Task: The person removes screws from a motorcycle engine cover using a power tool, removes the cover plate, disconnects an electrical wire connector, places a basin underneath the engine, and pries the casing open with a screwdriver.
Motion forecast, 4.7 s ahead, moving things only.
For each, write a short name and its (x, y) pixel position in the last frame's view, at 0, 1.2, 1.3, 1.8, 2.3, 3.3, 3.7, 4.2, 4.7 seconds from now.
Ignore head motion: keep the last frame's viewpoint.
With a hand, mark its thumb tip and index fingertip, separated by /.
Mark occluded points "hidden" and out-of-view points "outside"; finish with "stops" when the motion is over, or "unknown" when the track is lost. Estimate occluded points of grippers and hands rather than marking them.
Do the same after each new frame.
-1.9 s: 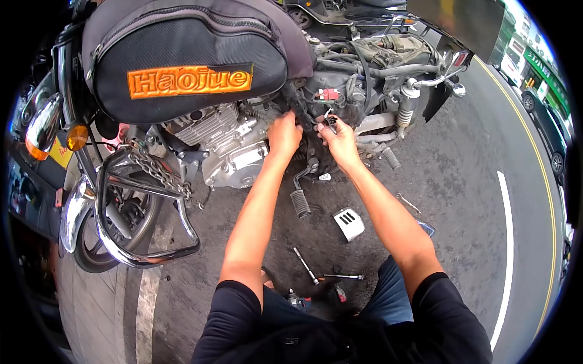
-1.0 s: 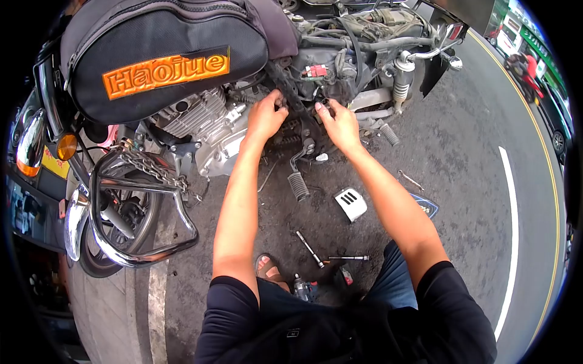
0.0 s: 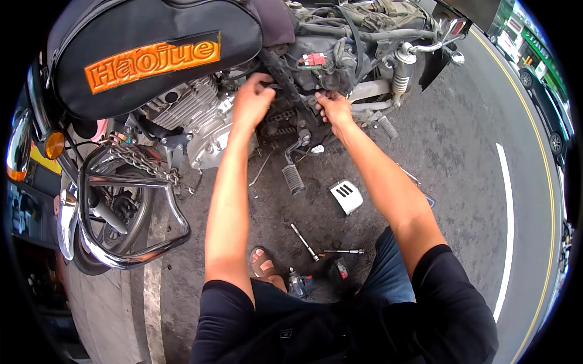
black electrical wire with connector: (314, 96) (291, 116) (299, 113) (293, 120) (308, 115) stops
bunch of metal engine cover screws: hidden hidden hidden hidden hidden (207, 170) (210, 189) (203, 181) (227, 177)
left hand: (272, 89)/(270, 83) (289, 117)/(283, 116) (296, 110)/(285, 103) (287, 121)/(272, 118) (248, 163)/(239, 154) (195, 159)/(203, 160) (202, 179)/(209, 179) (198, 175)/(201, 175) (222, 170)/(226, 169)
right hand: (317, 94)/(317, 98) (366, 187)/(363, 188) (368, 200)/(364, 199) (362, 214)/(359, 217) (351, 211)/(349, 211) (251, 137)/(250, 128) (279, 160)/(273, 159) (261, 161)/(261, 165) (253, 163)/(254, 166)

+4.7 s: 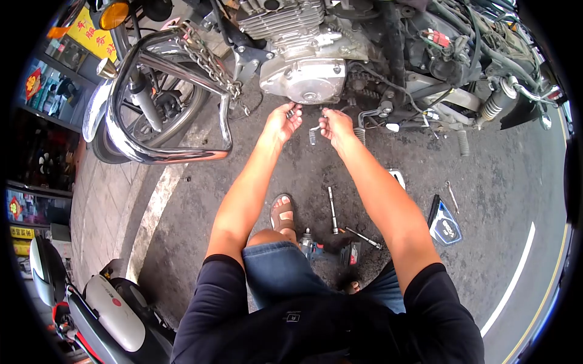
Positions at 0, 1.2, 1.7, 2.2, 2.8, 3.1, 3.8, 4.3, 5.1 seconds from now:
bunch of metal engine cover screws: (291, 112) (328, 195) (344, 197) (344, 197) (344, 197) (344, 197) hidden hidden hidden
left hand: (290, 102)/(294, 104) (333, 186)/(336, 188) (340, 194)/(348, 187) (275, 169)/(272, 167) (314, 253)/(307, 220) (303, 264)/(305, 241) unknown
right hand: (324, 109)/(324, 112) (344, 211)/(345, 200) (375, 251)/(377, 244) (368, 236)/(369, 230) (330, 242)/(330, 238) (330, 260)/(331, 262) (45, 248)/(63, 246) (218, 270)/(242, 272) (78, 148)/(83, 152)

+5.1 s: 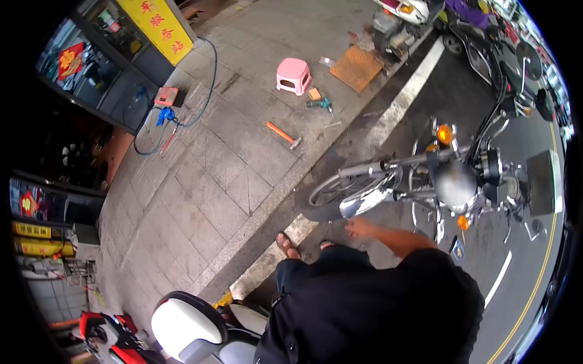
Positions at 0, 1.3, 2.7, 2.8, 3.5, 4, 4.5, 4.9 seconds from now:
round steel basin with a brush in it: hidden hidden hidden hidden hidden hidden (426, 43) (445, 48)
left hand: (266, 320)/(269, 321) (289, 78)/(290, 80) outside outside unknown
right hand: (346, 225)/(349, 228) (347, 200)/(348, 205) (462, 76)/(462, 78) (458, 67)/(458, 69) unknown

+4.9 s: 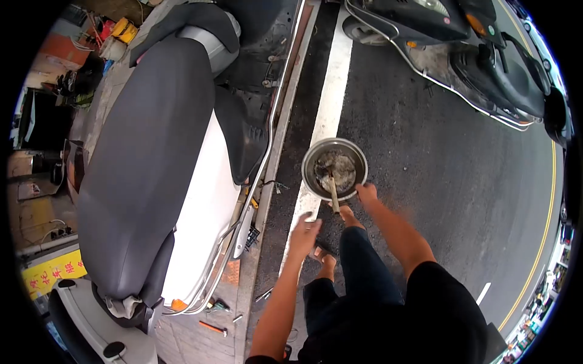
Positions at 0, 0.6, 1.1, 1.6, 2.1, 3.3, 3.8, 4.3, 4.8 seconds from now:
round steel basin with a brush in it: (334, 169) (353, 111) (384, 157) (298, 211) (233, 321) (233, 301) (210, 341) (193, 343) (197, 329)
screwdriver with purple handle: (264, 295) (264, 295) (264, 295) (264, 295) (264, 295) (261, 299) (256, 357) (228, 362) (229, 336)
left hand: (319, 221)/(311, 216) (363, 128)/(365, 138) (387, 166)/(387, 179) (326, 239)/(335, 244) (271, 344)/(276, 337) (255, 303)/(259, 304) (251, 359)/(256, 358) (225, 363)/(227, 363) (221, 334)/(222, 335)
right hand: (357, 185)/(358, 190) (380, 115)/(382, 124) (399, 154)/(404, 158) (323, 204)/(323, 202) (239, 312)/(241, 312) (225, 303)/(227, 300) (205, 340)/(206, 339) (191, 343)/(191, 342) (194, 335)/(195, 331)

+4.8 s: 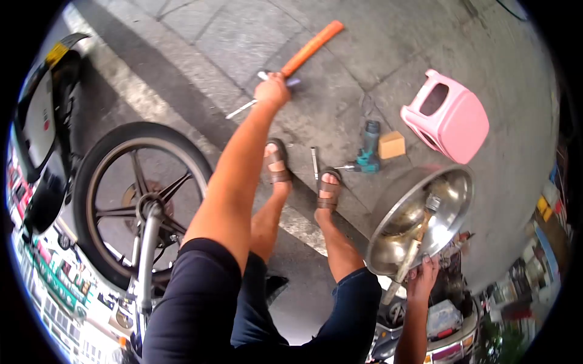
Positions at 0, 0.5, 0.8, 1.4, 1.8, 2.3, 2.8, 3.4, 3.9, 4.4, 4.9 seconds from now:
round steel basin with a brush in it: (421, 221) (408, 202) (322, 224) hidden hidden (46, 241) (96, 265) (137, 263) (180, 244) (194, 240) (194, 240)
screwdriver with purple handle: (266, 96) (245, 116) (124, 226) (29, 235) (58, 258) (79, 280) (90, 271) (109, 290) (137, 257) (140, 261) (145, 269)
hammer with orange handle: (302, 56) (270, 70) (86, 178) hidden (59, 272) (80, 299) (93, 280) (106, 290) (136, 259) (141, 275) (139, 297)
left hand: (287, 87)/(278, 78) (271, 109)/(262, 99) (109, 227)/(101, 200) unknown

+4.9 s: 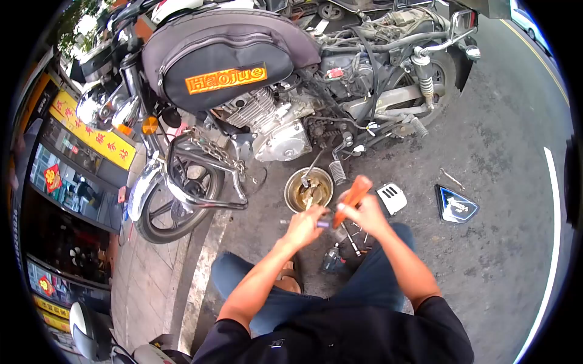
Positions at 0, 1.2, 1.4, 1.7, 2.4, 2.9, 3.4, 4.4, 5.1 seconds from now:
screwdriver with purple handle: (307, 223) (344, 125) (318, 105) (298, 99) (289, 109) (291, 101) (292, 98) (290, 100) (295, 95)
hammer with orange handle: (351, 202) (348, 217) (348, 217) (348, 217) (348, 217) hidden hidden hidden hidden
left hand: (320, 225)/(325, 212) (347, 126)/(343, 93) (322, 115)/(311, 86) (251, 136)/(251, 134) (254, 154)/(258, 160) stops
right hand: (342, 207)/(344, 201) (343, 128)/(342, 111) (326, 102)/(330, 93) (306, 92)/(312, 85) (291, 103)/(302, 99) (297, 79)/(296, 82) (293, 72)/(297, 80) (290, 78)/(293, 86) (287, 77)/(294, 86)

